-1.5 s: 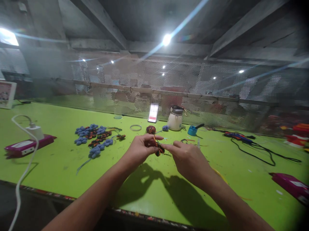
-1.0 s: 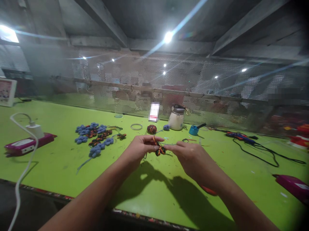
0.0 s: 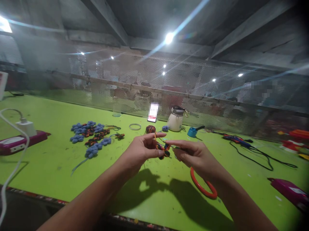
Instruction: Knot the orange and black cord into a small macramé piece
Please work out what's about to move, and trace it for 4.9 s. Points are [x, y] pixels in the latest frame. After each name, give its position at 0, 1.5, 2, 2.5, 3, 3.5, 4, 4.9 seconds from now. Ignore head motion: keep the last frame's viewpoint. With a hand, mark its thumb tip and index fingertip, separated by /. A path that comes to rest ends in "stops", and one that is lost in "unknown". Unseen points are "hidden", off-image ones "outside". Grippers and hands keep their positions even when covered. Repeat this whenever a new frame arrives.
orange and black cord flower piece: [163, 151] [165, 157] [160, 142] [155, 148] [157, 149] [158, 151] stops
green-handled crochet hook: [177, 147] hidden [174, 159] [173, 154] [172, 149] hidden hidden [167, 149]
left hand: [167, 153]/[166, 135] [169, 158]/[171, 147] [165, 146]/[164, 133] [157, 146]/[159, 141] [161, 150]/[163, 133] [165, 152]/[165, 136] [164, 152]/[165, 135] [163, 148]/[163, 137]
right hand: [175, 151]/[166, 143] [182, 158]/[167, 156] [167, 148]/[161, 142] [177, 153]/[160, 145] [171, 152]/[162, 145] [170, 154]/[162, 146] [168, 154]/[161, 149] [165, 149]/[162, 145]

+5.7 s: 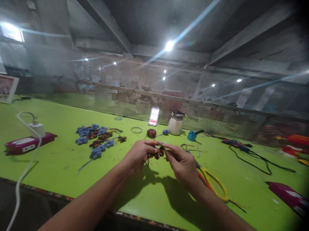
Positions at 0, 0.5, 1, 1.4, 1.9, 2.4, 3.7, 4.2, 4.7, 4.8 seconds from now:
green-handled crochet hook: [168, 151] [167, 150] [171, 152] [170, 152] [171, 151] [176, 151] [173, 153] [172, 152] [171, 149] [171, 149]
left hand: [161, 152]/[165, 144] [164, 150]/[164, 137] [163, 150]/[164, 137] [161, 151]/[163, 140] [163, 150]/[163, 138] [161, 150]/[162, 138] [159, 147]/[157, 144] [161, 148]/[158, 145] [162, 152]/[162, 149] [162, 151]/[161, 148]
right hand: [166, 151]/[162, 145] [166, 150]/[164, 147] [168, 152]/[164, 146] [167, 152]/[163, 148] [168, 152]/[163, 148] [171, 152]/[165, 146] [170, 150]/[166, 149] [170, 149]/[165, 139] [170, 149]/[165, 142] [171, 148]/[166, 142]

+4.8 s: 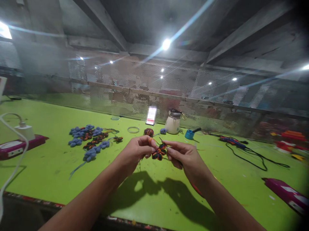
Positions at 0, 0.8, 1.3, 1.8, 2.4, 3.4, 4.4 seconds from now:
orange and black cord flower piece: [160, 152] [162, 150] [159, 150] [156, 152] [155, 152] [154, 153] [154, 156]
green-handled crochet hook: [167, 149] [175, 153] [169, 152] [166, 151] [163, 151] [165, 151] [171, 157]
left hand: [157, 152]/[157, 149] [145, 135]/[143, 141] [153, 142]/[150, 119] [146, 134]/[147, 139] [161, 151]/[160, 133] [158, 152]/[159, 137] [157, 156]/[160, 142]
right hand: [167, 148]/[162, 142] [171, 147]/[167, 144] [168, 149]/[164, 145] [165, 152]/[161, 148] [163, 151]/[159, 147] [164, 152]/[159, 147] [171, 158]/[158, 155]

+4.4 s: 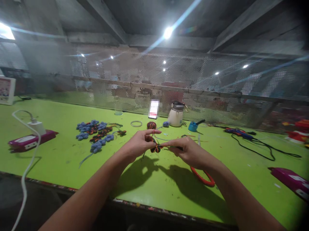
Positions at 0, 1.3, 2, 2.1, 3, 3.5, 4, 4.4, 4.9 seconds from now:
orange and black cord flower piece: [155, 147] [154, 139] [155, 142] [155, 142] [156, 139] [157, 137] [157, 136] [156, 137] [155, 138]
green-handled crochet hook: [173, 147] hidden [165, 140] [166, 141] [169, 151] [169, 138] [177, 139] stops
left hand: [158, 146]/[162, 133] [156, 138]/[159, 126] [157, 143]/[160, 127] [158, 144]/[160, 123] [159, 139]/[162, 122] [161, 137]/[157, 119] [160, 137]/[158, 119] [160, 137]/[158, 120] [159, 136]/[159, 122]
right hand: [172, 148]/[160, 145] [169, 142]/[159, 136] [165, 142]/[159, 137] [165, 142]/[159, 138] [163, 140]/[161, 138] [168, 139]/[164, 131] [172, 140]/[166, 135] [173, 141]/[166, 137] [172, 141]/[166, 138]

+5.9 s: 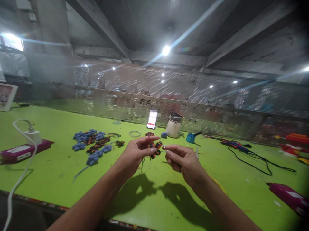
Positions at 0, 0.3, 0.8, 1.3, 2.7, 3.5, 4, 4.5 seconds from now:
right hand: [166, 152]/[163, 148] [166, 152]/[163, 148] [166, 152]/[162, 149] [167, 152]/[161, 142] stops

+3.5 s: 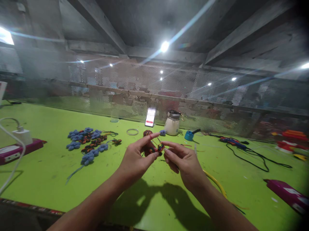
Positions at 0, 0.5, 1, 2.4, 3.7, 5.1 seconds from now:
left hand: [160, 153]/[160, 134] [160, 153]/[160, 134] [159, 149]/[157, 132] [156, 147]/[145, 125] [158, 148]/[146, 124] [142, 136]/[143, 143]

